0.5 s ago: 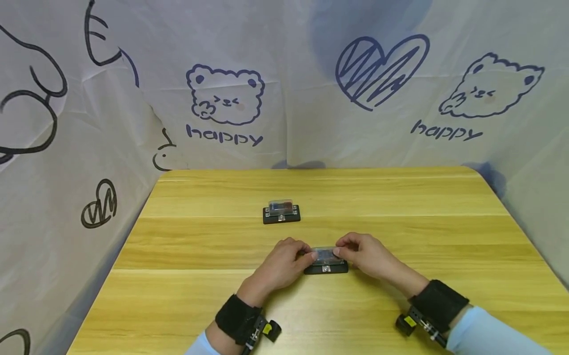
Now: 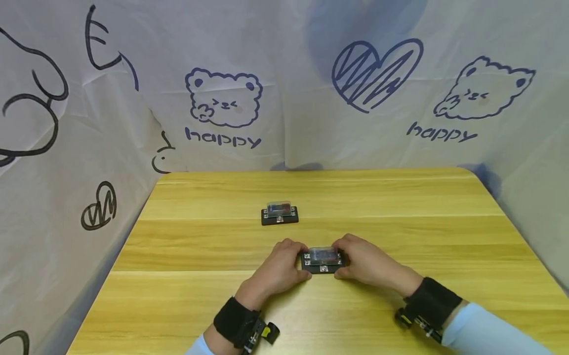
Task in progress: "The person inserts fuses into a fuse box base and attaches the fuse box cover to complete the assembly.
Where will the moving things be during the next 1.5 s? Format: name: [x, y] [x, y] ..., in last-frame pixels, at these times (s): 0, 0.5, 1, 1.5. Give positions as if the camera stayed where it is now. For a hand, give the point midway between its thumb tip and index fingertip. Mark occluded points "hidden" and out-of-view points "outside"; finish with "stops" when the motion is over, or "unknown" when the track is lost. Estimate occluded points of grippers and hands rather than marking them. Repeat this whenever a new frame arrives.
black fuse box with clear cover: [324, 260] [330, 247] [336, 225] hidden
right hand: [328, 257] [334, 244] [340, 223] unknown

